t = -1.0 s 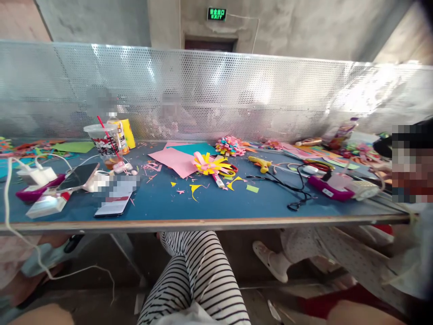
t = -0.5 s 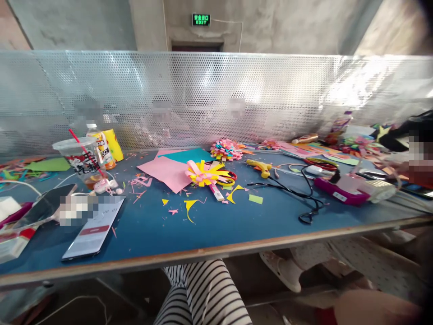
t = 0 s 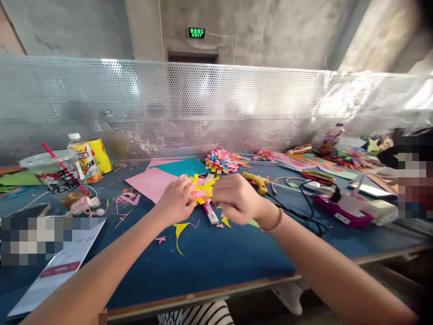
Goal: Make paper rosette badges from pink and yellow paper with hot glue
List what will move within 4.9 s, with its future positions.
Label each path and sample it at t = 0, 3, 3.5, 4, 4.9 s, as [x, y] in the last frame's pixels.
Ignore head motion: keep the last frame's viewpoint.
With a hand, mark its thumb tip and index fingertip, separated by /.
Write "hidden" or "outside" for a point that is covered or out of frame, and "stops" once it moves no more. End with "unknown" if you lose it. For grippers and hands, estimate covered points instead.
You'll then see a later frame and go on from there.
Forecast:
pink and yellow paper rosette: [202, 190] [180, 181] [182, 188] [182, 180] [186, 185]
right hand: [212, 204]/[216, 213] [192, 173]/[196, 178] [192, 177]/[196, 183] [190, 169]/[190, 171] [189, 183]/[193, 177]

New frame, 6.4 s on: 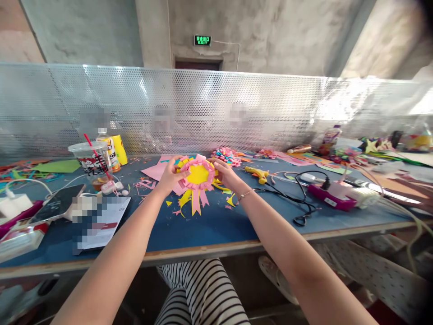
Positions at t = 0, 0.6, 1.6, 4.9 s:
pink and yellow paper rosette: [198, 175] [198, 184] [224, 159] [202, 194]
left hand: [192, 172]/[185, 158] [194, 173]/[189, 169] [175, 172]/[171, 171] [178, 181]/[177, 176]
right hand: [212, 163]/[207, 161] [202, 174]/[204, 174] [230, 155]/[228, 156] unknown

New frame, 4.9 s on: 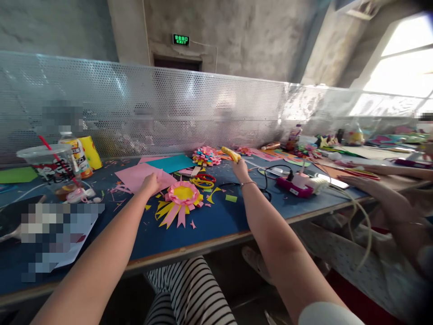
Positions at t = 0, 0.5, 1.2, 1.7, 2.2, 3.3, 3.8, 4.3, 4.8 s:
yellow hot glue gun: hidden [217, 149] [205, 156] [202, 155] stops
pink paper strip: hidden hidden [159, 166] [170, 164] [173, 167] stops
left hand: [159, 183]/[158, 177] [159, 182]/[157, 180] [160, 171]/[161, 171] [168, 169]/[169, 171] [169, 172]/[170, 176] stops

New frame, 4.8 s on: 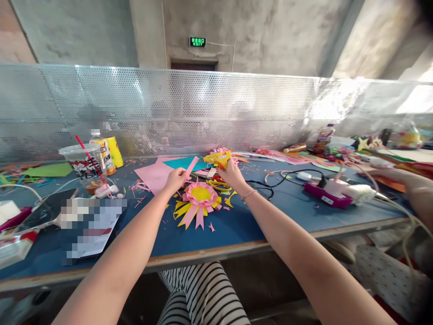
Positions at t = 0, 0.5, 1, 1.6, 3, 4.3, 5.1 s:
yellow hot glue gun: [219, 159] [219, 158] [219, 157] [219, 158] [216, 158] [215, 167] [215, 171]
pink paper strip: [191, 167] [192, 168] [194, 168] [193, 168] [189, 175] [185, 175] [192, 167]
left hand: [186, 173]/[188, 175] [187, 173]/[189, 176] [189, 174]/[190, 177] [188, 174]/[189, 176] [190, 167]/[190, 168] [187, 160]/[185, 162] [194, 160]/[190, 164]
right hand: [217, 168]/[222, 165] [219, 168]/[223, 166] [219, 168]/[223, 166] [220, 167]/[223, 166] [218, 168]/[222, 167] [213, 174]/[218, 174] [194, 184]/[188, 184]

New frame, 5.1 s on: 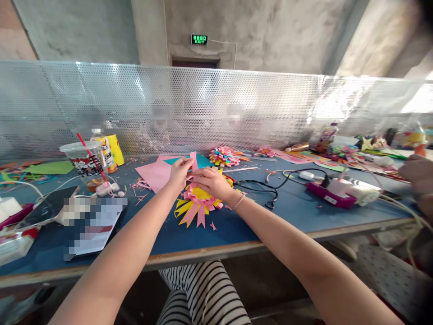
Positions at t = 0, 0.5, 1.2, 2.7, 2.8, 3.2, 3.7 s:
pink paper strip: [194, 165] [203, 168] [205, 170] [208, 173] stops
left hand: [196, 158]/[191, 162] [203, 166]/[203, 165] [206, 165]/[203, 167] [209, 167]/[207, 170] stops
right hand: [196, 183]/[190, 183] [204, 167]/[210, 175] [204, 167]/[211, 176] [208, 165]/[210, 168] stops

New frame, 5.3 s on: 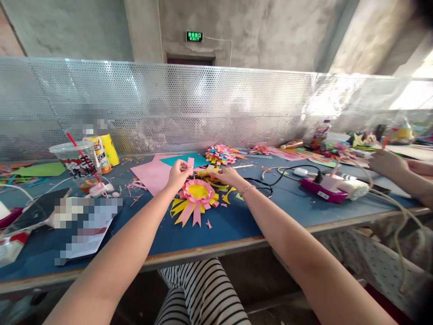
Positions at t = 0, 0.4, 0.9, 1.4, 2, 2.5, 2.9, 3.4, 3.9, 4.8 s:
pink and yellow paper rosette: [197, 192] [197, 192] [197, 192] [197, 192] [197, 192] [197, 192] [197, 192] [197, 192] [197, 192] [192, 185]
yellow hot glue gun: hidden [211, 170] [213, 155] [212, 155] [211, 155] [211, 156] [212, 158] [214, 169] hidden hidden
pink paper strip: [190, 165] [185, 165] [187, 166] [190, 167] [190, 166] [190, 165] [189, 166] [192, 163] [206, 166] [218, 161]
left hand: [191, 167]/[187, 166] [186, 166]/[181, 165] [188, 167]/[184, 169] [190, 169]/[188, 171] [192, 167]/[187, 170] [192, 166]/[187, 169] [190, 165]/[187, 169] [193, 166]/[188, 167] [202, 179]/[193, 176] [190, 178]/[190, 169]

